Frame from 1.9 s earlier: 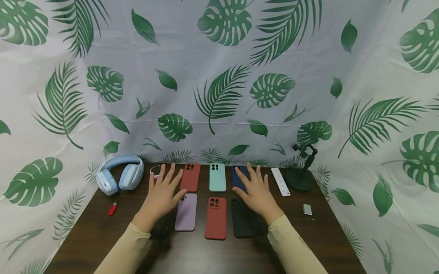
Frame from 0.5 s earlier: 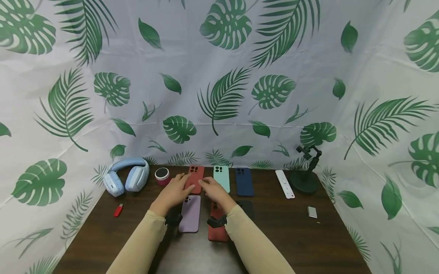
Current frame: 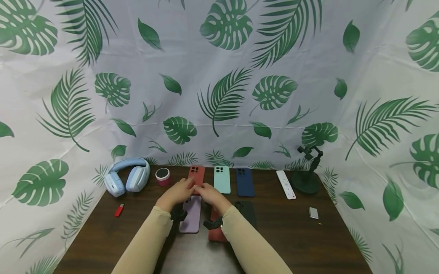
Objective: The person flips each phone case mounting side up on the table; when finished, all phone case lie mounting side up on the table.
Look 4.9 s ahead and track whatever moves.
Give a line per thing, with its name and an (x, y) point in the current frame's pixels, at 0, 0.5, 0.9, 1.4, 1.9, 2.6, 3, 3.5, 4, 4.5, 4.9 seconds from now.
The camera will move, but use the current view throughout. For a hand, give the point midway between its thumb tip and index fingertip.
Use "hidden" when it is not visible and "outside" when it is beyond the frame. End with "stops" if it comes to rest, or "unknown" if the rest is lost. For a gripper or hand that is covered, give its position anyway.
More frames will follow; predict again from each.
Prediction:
left hand: (198, 182) (200, 189) (202, 189) (201, 190) (199, 187) (197, 183) (194, 181) (192, 179) (190, 177) (190, 181) (192, 186)

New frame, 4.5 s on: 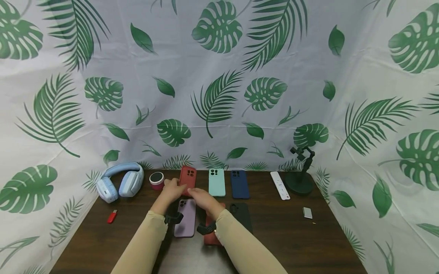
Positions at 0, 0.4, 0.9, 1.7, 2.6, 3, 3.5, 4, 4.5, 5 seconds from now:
left hand: (185, 184) (187, 188) (186, 187) (204, 182) (215, 190) (214, 192) (214, 193) (215, 193) (217, 192) (219, 188)
right hand: (191, 189) (192, 190) (193, 188) (215, 180) (221, 182) stops

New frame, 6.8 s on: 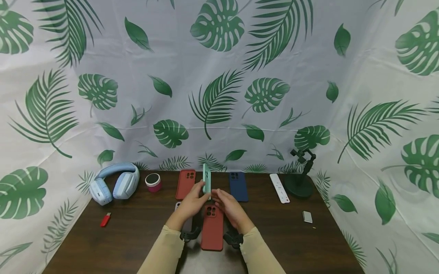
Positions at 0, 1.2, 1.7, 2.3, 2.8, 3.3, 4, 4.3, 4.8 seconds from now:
left hand: (210, 186) (212, 194) (215, 194) (228, 190) (236, 187) (240, 191) (238, 192) (238, 194) (240, 195)
right hand: (217, 190) (217, 192) (217, 189) (250, 181) (252, 186) (250, 190) stops

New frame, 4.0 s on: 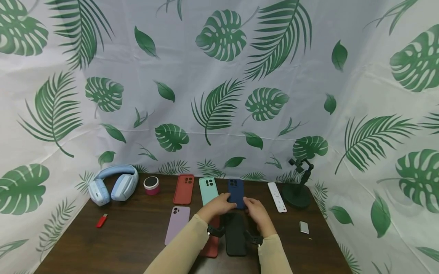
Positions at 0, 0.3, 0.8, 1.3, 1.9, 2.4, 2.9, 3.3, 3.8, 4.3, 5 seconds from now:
left hand: (235, 198) (236, 200) (237, 201) (241, 198) (238, 192) (237, 192) (236, 188) (234, 190) (233, 191) (237, 199) (234, 200)

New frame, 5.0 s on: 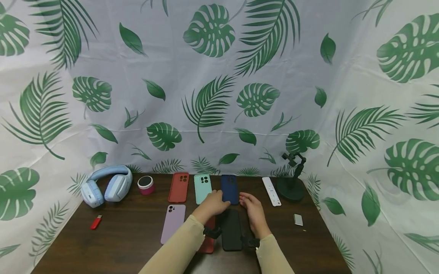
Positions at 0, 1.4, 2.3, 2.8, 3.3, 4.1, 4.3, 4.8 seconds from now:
left hand: (228, 197) (231, 212) (233, 218) stops
right hand: (244, 195) (246, 216) (244, 217) (244, 215) (242, 215) (238, 215) (236, 215) (240, 216)

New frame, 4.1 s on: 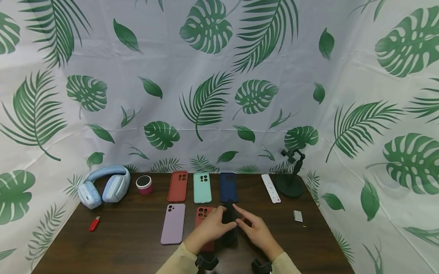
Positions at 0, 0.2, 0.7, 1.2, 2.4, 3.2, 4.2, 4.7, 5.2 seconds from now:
left hand: (233, 216) (232, 215) (232, 215) (234, 217) (232, 218) (234, 218) (235, 217) (219, 209) (205, 206)
right hand: (238, 213) (236, 213) (240, 214) (240, 214) (244, 216) (246, 213) (248, 212) (233, 206) (217, 209)

